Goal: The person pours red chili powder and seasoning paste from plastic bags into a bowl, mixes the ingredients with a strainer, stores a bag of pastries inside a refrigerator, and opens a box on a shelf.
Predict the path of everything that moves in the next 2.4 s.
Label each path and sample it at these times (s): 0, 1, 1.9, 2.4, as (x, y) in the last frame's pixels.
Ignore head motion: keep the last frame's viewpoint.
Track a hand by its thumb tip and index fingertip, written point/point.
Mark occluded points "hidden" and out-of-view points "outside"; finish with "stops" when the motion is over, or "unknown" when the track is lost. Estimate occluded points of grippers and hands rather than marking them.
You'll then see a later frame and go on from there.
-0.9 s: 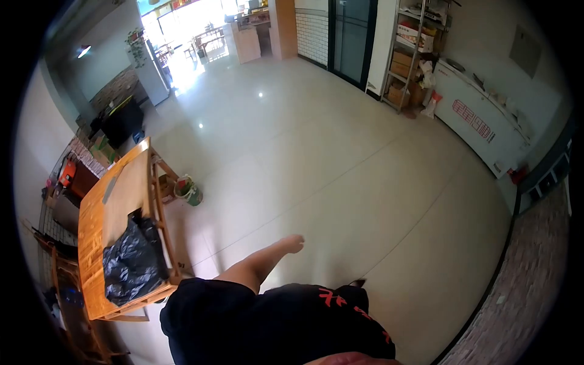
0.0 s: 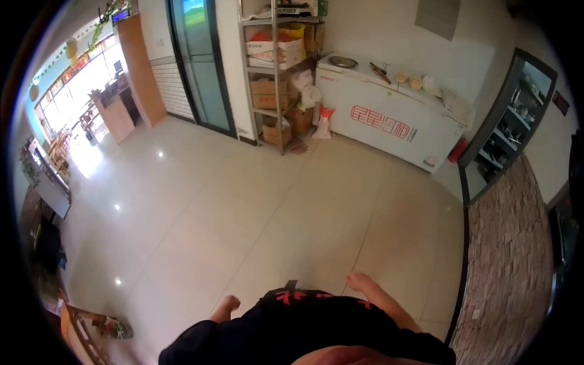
white cardboard box with red plastic bag: (275, 51) (275, 51) (282, 52) (299, 53)
left hand: (237, 299)/(234, 302) (295, 131)/(292, 132) (291, 43)/(287, 41) (312, 48)/(311, 46)
right hand: (349, 278)/(348, 277) (337, 108)/(334, 107) (298, 40)/(297, 39) (322, 46)/(319, 45)

